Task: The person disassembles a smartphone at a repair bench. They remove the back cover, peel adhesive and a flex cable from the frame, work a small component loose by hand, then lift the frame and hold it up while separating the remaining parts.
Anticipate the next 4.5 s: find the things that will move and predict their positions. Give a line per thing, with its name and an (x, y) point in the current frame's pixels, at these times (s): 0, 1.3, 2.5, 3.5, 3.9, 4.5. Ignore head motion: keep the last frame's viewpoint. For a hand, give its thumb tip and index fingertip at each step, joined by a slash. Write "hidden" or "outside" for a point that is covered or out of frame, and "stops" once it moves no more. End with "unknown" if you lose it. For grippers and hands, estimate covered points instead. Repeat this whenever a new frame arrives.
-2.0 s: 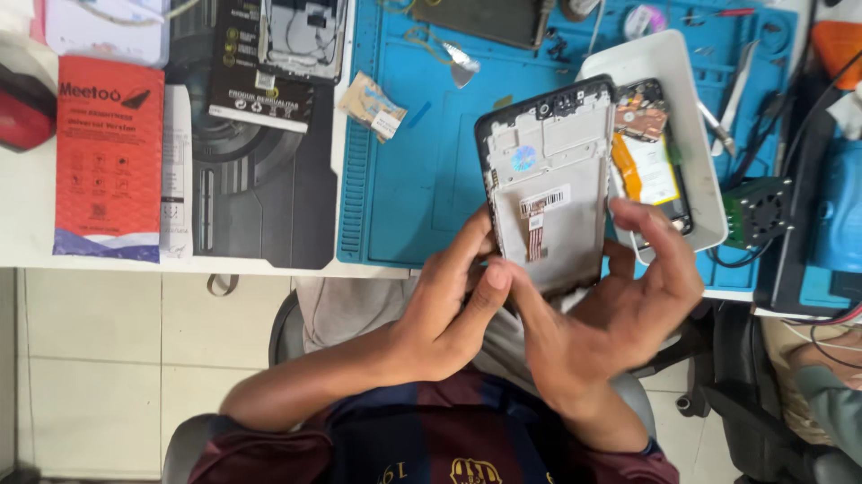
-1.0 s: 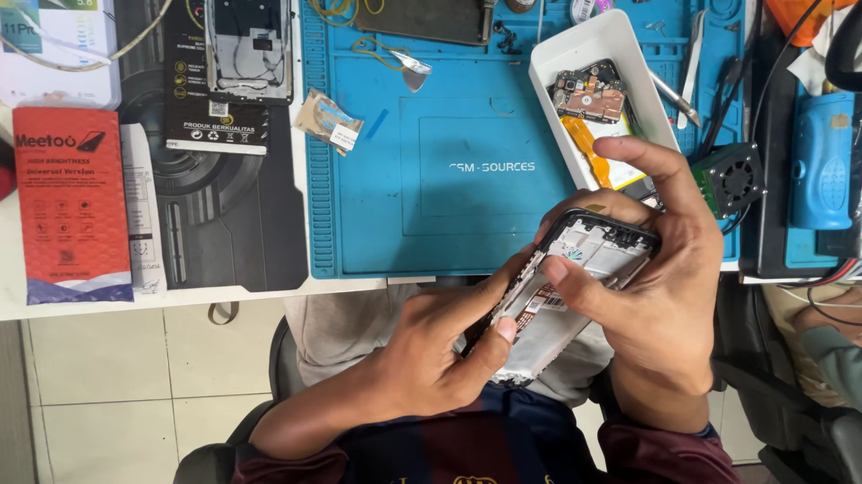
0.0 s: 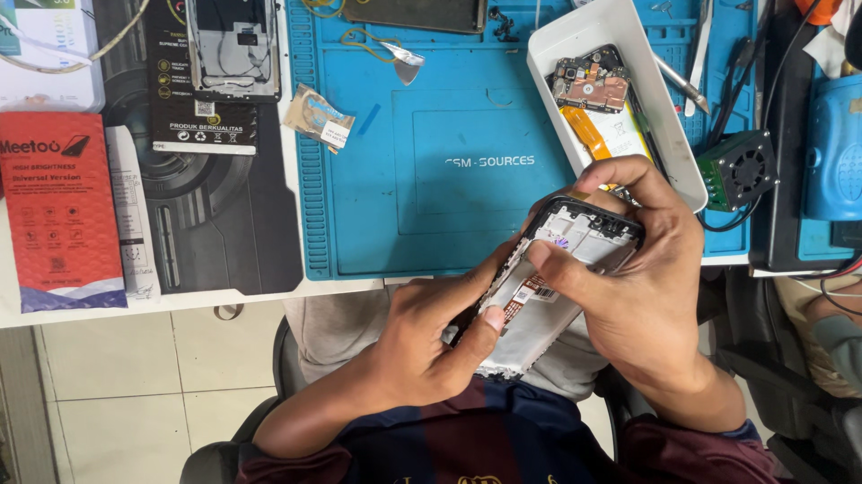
smartphone screen and frame assembly: (547, 285) (546, 273) (556, 294) (566, 302) (551, 331) (517, 270)
left hand: (492, 309)/(508, 239) (499, 312)/(510, 242) (538, 331)/(532, 254) (553, 380)/(540, 266) (547, 392)/(532, 231) (550, 348)/(472, 188)
right hand: (533, 249)/(578, 189) (558, 273)/(565, 208) (583, 307)/(593, 241) (628, 289)/(631, 269) (616, 269)/(603, 249) (630, 297)/(621, 267)

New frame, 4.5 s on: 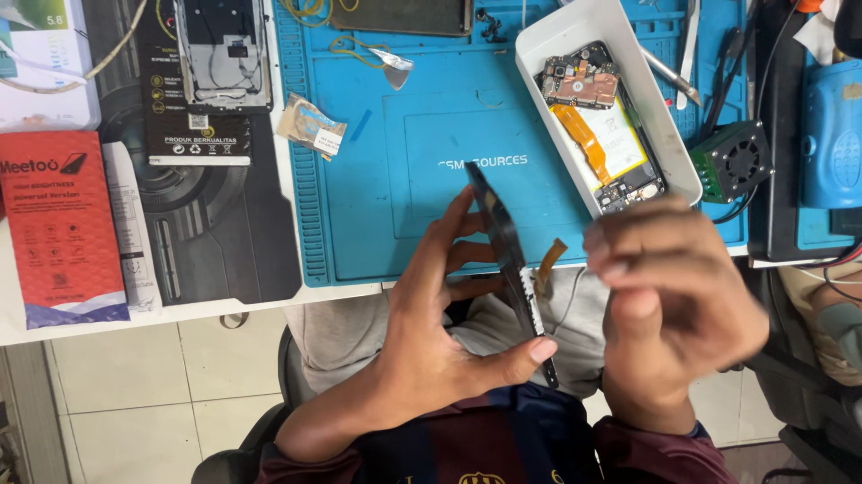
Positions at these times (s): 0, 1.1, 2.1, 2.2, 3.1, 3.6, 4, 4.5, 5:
smartphone screen and frame assembly: (513, 269) (482, 266) (486, 269) (488, 272) (481, 294) (477, 289) (477, 284) (482, 274) (507, 299)
left hand: (549, 346)/(466, 189) (532, 332)/(443, 205) (546, 362)/(436, 220) (550, 362)/(434, 222) (546, 355)/(427, 228) (542, 357)/(435, 225) (538, 363)/(440, 223) (541, 369)/(451, 222) (546, 390)/(465, 226)
right hand: (624, 292)/(616, 263) (479, 378)/(516, 336) (538, 319)/(554, 295) (540, 319)/(553, 292) (544, 336)/(543, 330) (532, 345)/(532, 323) (531, 341)/(533, 318) (535, 334)/(536, 316) (533, 349)/(549, 304)

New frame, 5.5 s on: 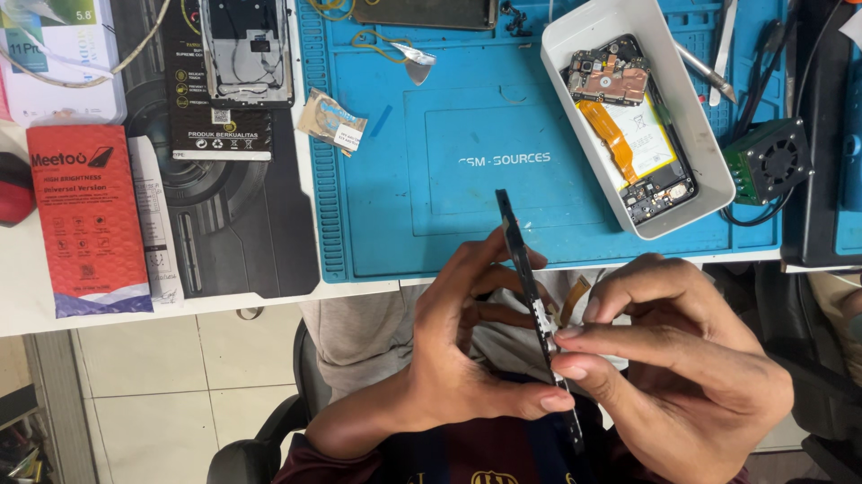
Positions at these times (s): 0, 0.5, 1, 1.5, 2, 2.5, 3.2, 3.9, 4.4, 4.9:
smartphone screen and frame assembly: (536, 309) (552, 329) (554, 331) (528, 289) (520, 285) (528, 298) (511, 284) (507, 281) (506, 279) (493, 273)
left hand: (566, 402)/(504, 230) (541, 429)/(565, 261) (538, 430)/(566, 248) (558, 389)/(479, 223) (560, 382)/(449, 224) (565, 372)/(460, 232) (560, 365)/(450, 223) (557, 355)/(446, 223) (562, 358)/(446, 224) (558, 346)/(436, 224)
right hand: (553, 359)/(577, 317) (543, 392)/(591, 332) (542, 401)/(586, 344) (564, 381)/(593, 342) (561, 374)/(586, 337) (583, 366)/(592, 335) (573, 365)/(580, 334) (568, 339)/(580, 312) (570, 331)/(592, 298) (553, 328)/(575, 317)

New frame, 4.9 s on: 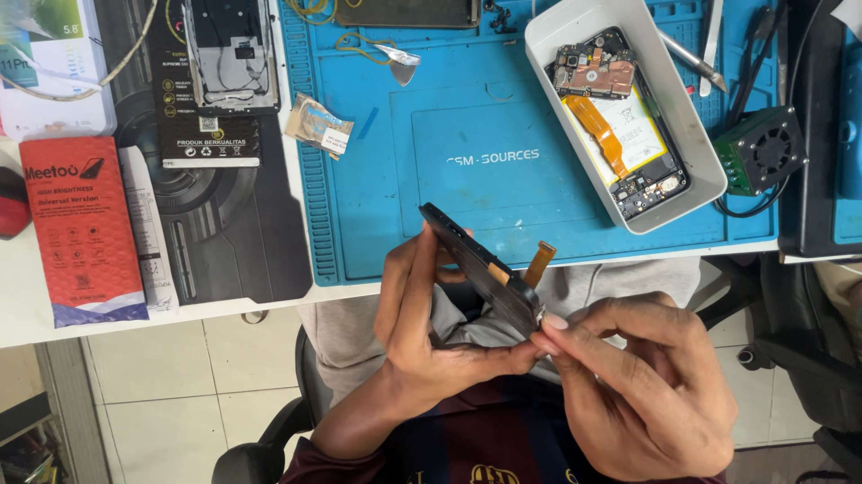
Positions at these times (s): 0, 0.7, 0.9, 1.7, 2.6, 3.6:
smartphone screen and frame assembly: (482, 272) (490, 278) (492, 286) (500, 282) stops
left hand: (550, 343)/(423, 224) (554, 349)/(442, 222) (559, 345)/(456, 225) (410, 247)/(464, 243) (409, 262)/(452, 246) (410, 255)/(455, 247)
right hand: (545, 325)/(564, 313) (542, 340)/(566, 321) (536, 336)/(556, 327) (510, 331)/(546, 347) (510, 327)/(549, 345) (508, 340)/(553, 357)

